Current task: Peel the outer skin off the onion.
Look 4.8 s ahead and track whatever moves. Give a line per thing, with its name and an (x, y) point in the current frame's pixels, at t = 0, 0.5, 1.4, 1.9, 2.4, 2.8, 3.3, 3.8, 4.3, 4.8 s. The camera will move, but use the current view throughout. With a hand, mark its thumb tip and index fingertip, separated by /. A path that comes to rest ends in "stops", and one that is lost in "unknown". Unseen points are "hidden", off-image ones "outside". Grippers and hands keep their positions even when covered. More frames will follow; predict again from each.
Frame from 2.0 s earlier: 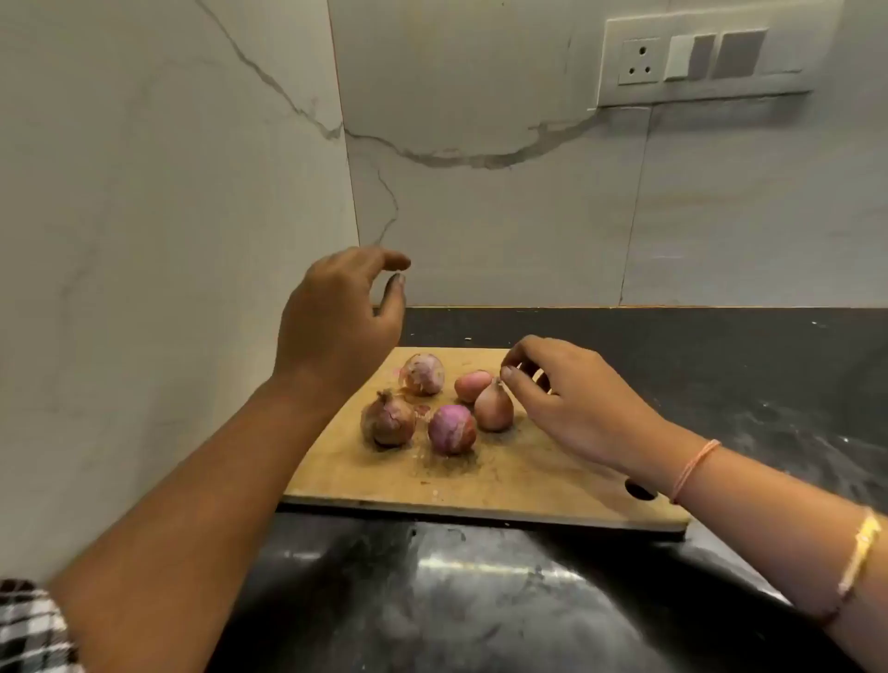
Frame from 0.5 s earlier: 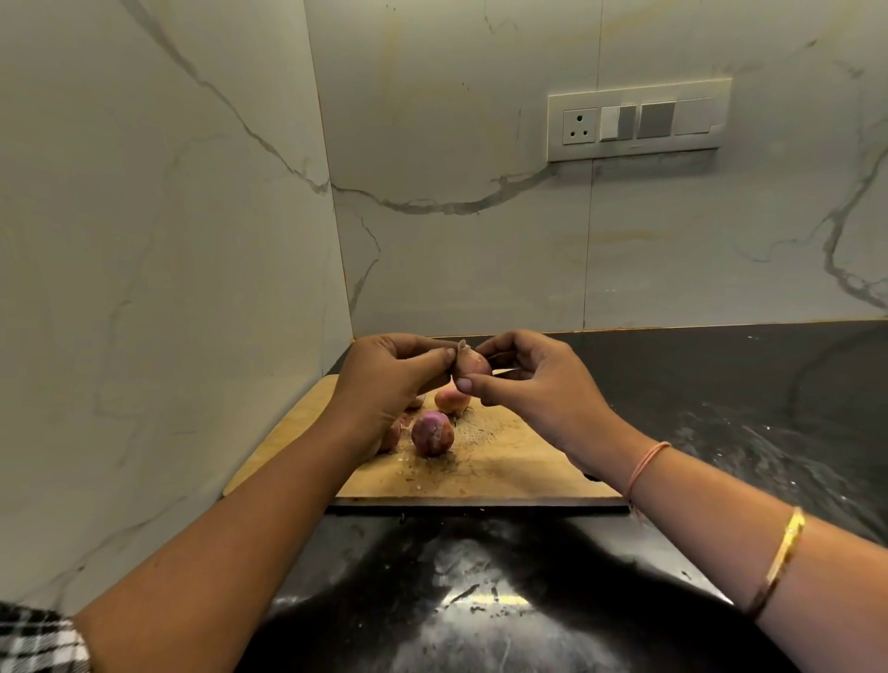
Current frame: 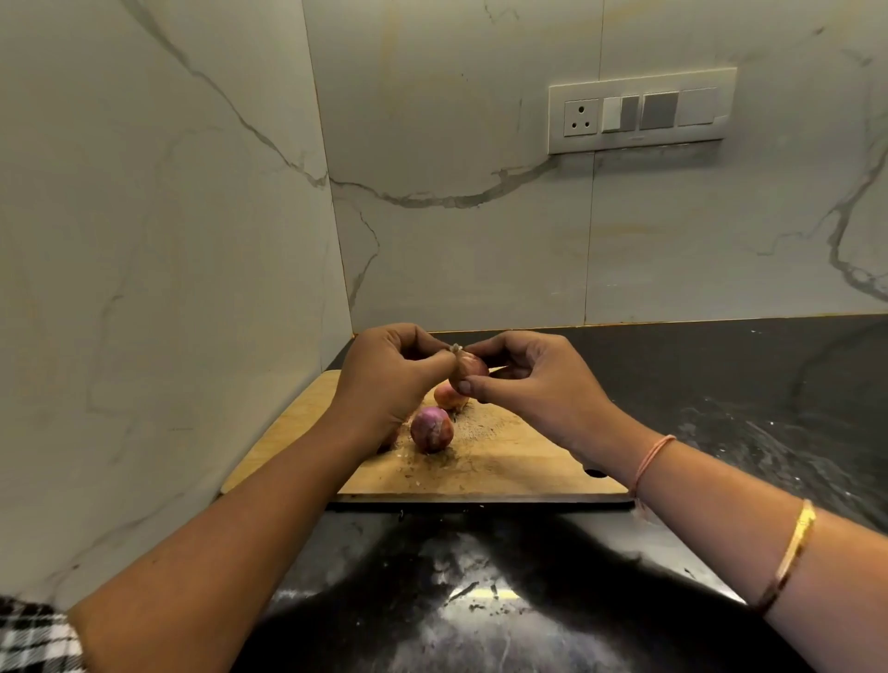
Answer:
small red onion: (469, 369) (478, 358) (478, 360) (477, 356) (483, 361) (498, 359) (481, 368) stops
large piece of papery onion skin: hidden hidden hidden hidden hidden hidden hidden (465, 364) (445, 363) (485, 436)
left hand: (453, 352)/(457, 355) (474, 350)/(468, 339) (436, 341)/(441, 330) (474, 366)/(475, 339) (470, 377)/(479, 363) (456, 367)/(461, 355) (473, 372)/(476, 350) (455, 357)/(459, 352) (424, 347)/(426, 343) (468, 366)/(476, 348)
right hand: (457, 387)/(457, 356) (469, 373)/(462, 345) (482, 371)/(464, 347) (480, 376)/(462, 349) (478, 368)/(465, 353) (500, 356)/(481, 344) (481, 379)/(473, 353) (472, 387)/(472, 347) (488, 375)/(472, 352) (477, 393)/(472, 356)

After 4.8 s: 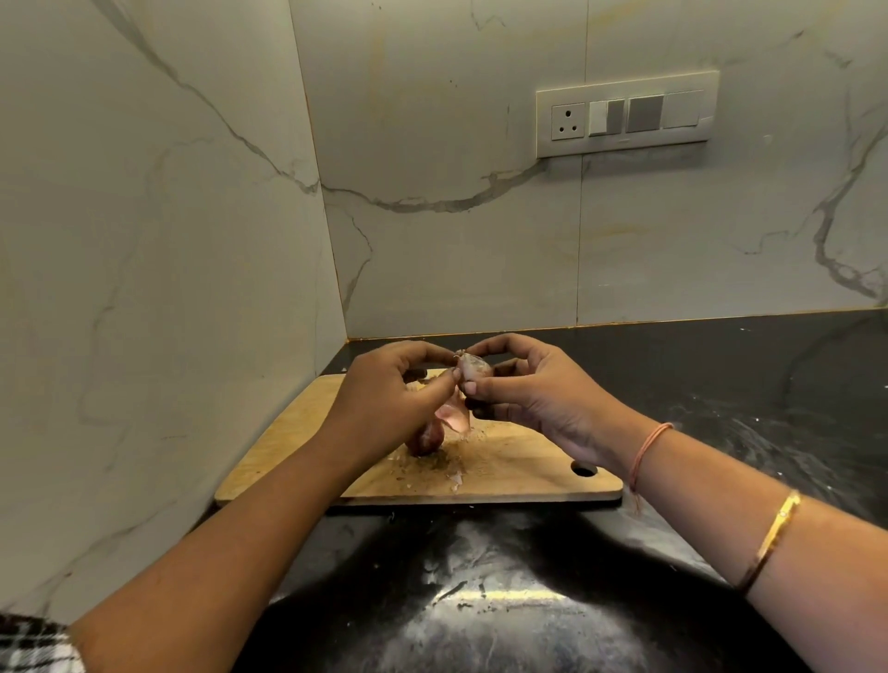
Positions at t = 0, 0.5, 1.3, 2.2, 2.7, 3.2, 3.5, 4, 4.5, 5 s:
left hand: (456, 369)/(463, 351) (454, 363)/(461, 363) (459, 361)/(444, 342) (448, 366)/(433, 368) (447, 371)/(446, 361) (455, 363)/(456, 348) (457, 358)/(459, 346) (451, 361)/(455, 357) (447, 352)/(453, 352) (461, 363)/(459, 347)
right hand: (465, 395)/(460, 359) (453, 403)/(459, 363) (460, 393)/(467, 361) (458, 378)/(457, 371) (458, 394)/(462, 366) (469, 386)/(461, 361) (461, 395)/(458, 364) (456, 397)/(455, 366) (463, 387)/(455, 366) (464, 382)/(458, 361)

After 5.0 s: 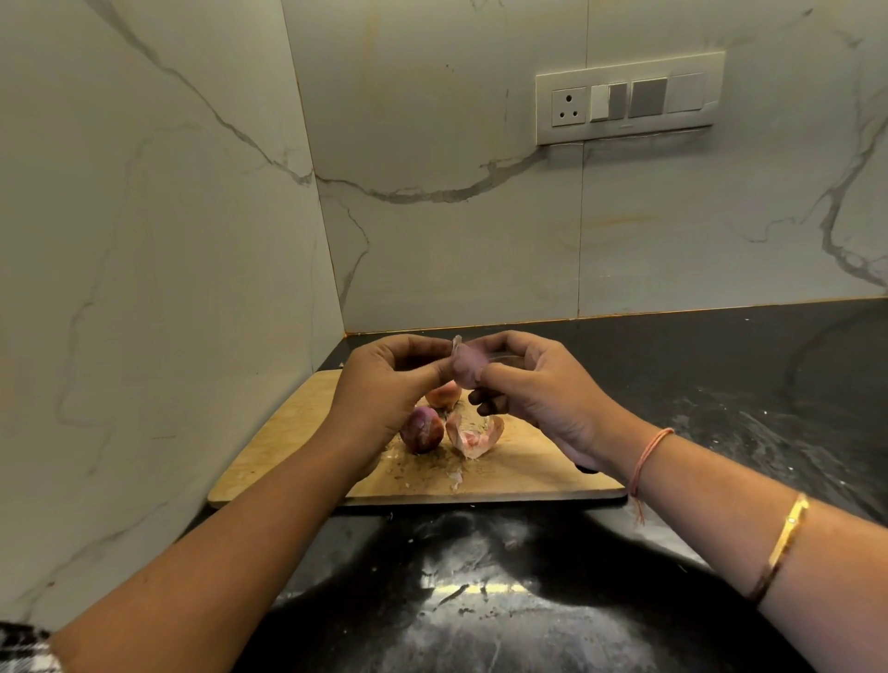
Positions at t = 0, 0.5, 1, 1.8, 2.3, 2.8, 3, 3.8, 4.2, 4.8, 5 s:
left hand: (461, 358)/(458, 341) (443, 353)/(446, 335) (456, 354)/(441, 329) (420, 352)/(431, 347) (473, 371)/(465, 337) (463, 373)/(466, 348) (459, 372)/(463, 349) (439, 368)/(446, 358) (466, 379)/(470, 341) (457, 380)/(468, 349) (457, 381)/(461, 360)
right hand: (463, 377)/(457, 355) (458, 384)/(454, 354) (457, 384)/(459, 350) (477, 366)/(469, 341) (473, 369)/(465, 335) (473, 375)/(455, 337) (470, 378)/(453, 340) (476, 371)/(477, 327) (473, 385)/(460, 340) (471, 389)/(457, 345) (470, 391)/(455, 349)

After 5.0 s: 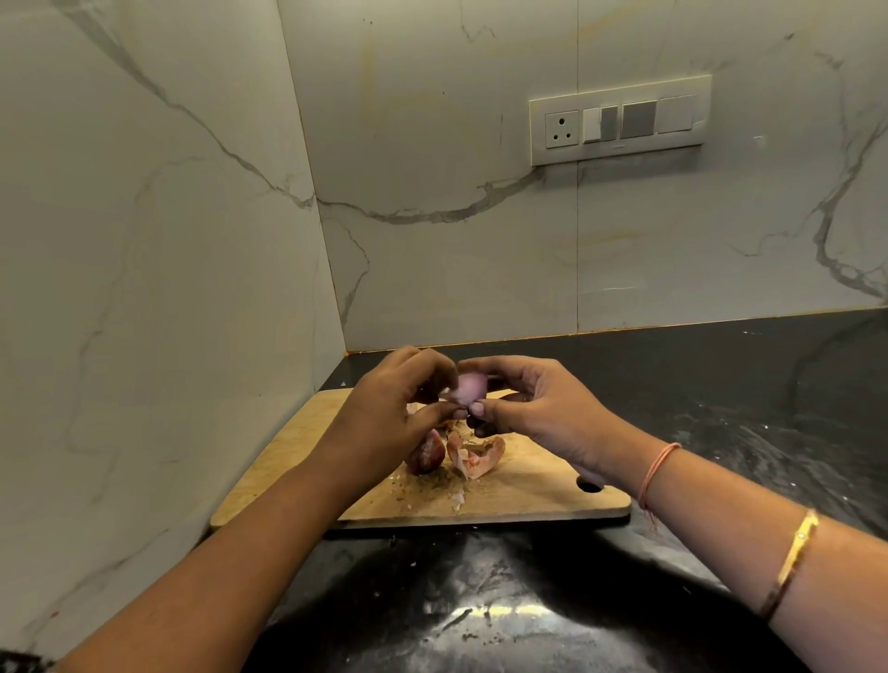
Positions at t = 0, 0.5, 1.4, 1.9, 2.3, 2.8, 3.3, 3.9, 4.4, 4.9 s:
small red onion: (469, 387) (486, 375) (463, 376) (463, 380) (465, 387) (461, 387) (466, 386) stops
left hand: (457, 401)/(461, 381) (435, 386)/(434, 379) (467, 400)/(466, 350) (458, 376)/(459, 364) (455, 378)/(457, 374) (443, 377)/(453, 369) (449, 374)/(454, 374) (442, 374)/(448, 371) (461, 370)/(442, 348) (444, 371)/(429, 352)
right hand: (471, 411)/(455, 368) (485, 376)/(485, 354) (469, 397)/(458, 367) (457, 398)/(454, 365) (449, 410)/(457, 376) (458, 403)/(455, 376) (456, 409)/(458, 377) (471, 389)/(449, 380) (476, 389)/(453, 376) (467, 397)/(465, 379)

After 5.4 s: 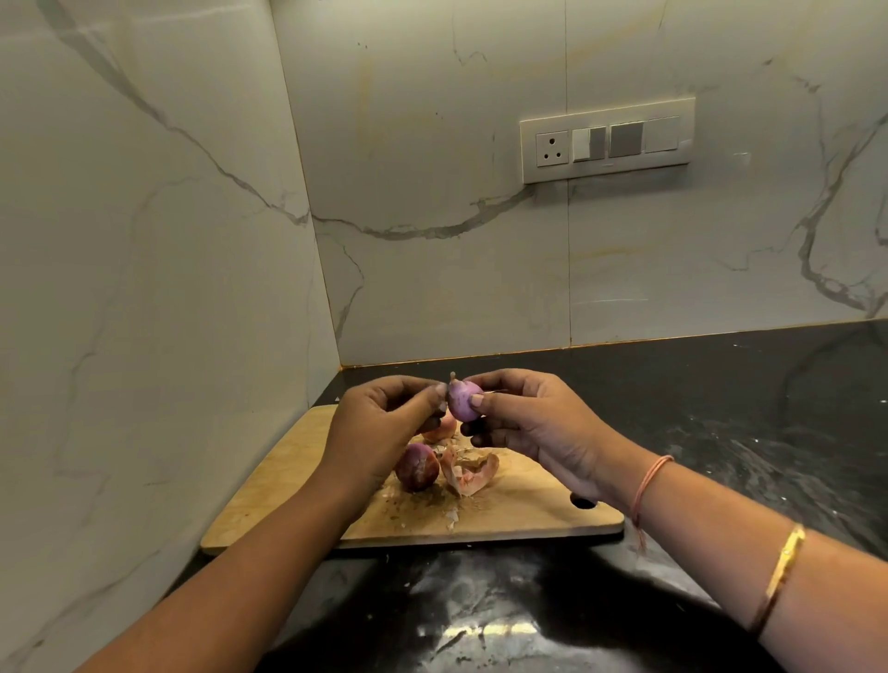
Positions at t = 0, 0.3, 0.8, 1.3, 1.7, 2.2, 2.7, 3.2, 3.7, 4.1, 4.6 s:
small red onion: (465, 400) (466, 399) (459, 403) (467, 400) (464, 404) (465, 402) (461, 409) (469, 403) (467, 409) (474, 421) (472, 406)
left hand: (444, 390)/(451, 381) (448, 401)/(449, 392) (442, 397)/(445, 399) (460, 393)/(456, 382) (446, 395)/(450, 389) (455, 396)/(457, 383) (450, 403)/(452, 402) (462, 397)/(462, 390) (451, 400)/(449, 404) (450, 407)/(450, 406) (463, 405)/(469, 386)
right hand: (469, 403)/(458, 392) (460, 423)/(455, 391) (451, 426)/(448, 396) (462, 408)/(449, 392) (453, 420)/(455, 396) (458, 416)/(451, 395) (450, 420)/(449, 399) (460, 402)/(446, 395) (453, 405)/(443, 394) (467, 412)/(445, 412) (466, 401)/(453, 393)

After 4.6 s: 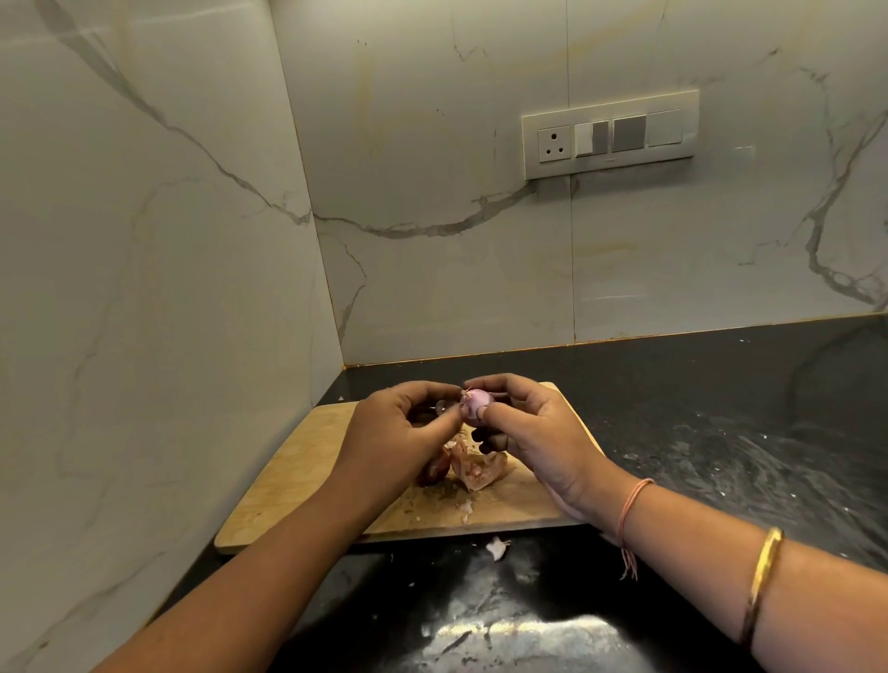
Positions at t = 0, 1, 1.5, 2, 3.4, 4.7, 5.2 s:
small red onion: (476, 404) (473, 390) (493, 388) (486, 396) (491, 403) (483, 408) (484, 402)
left hand: (466, 403)/(472, 384) (459, 377)/(461, 375) (455, 376)/(466, 381) (481, 387)/(479, 376) (474, 400)/(479, 378) stops
right hand: (469, 399)/(457, 391) (463, 385)/(450, 376) (498, 387)/(482, 373) (478, 410)/(470, 375) (477, 425)/(475, 391) (470, 422)/(464, 396) (479, 413)/(466, 382)

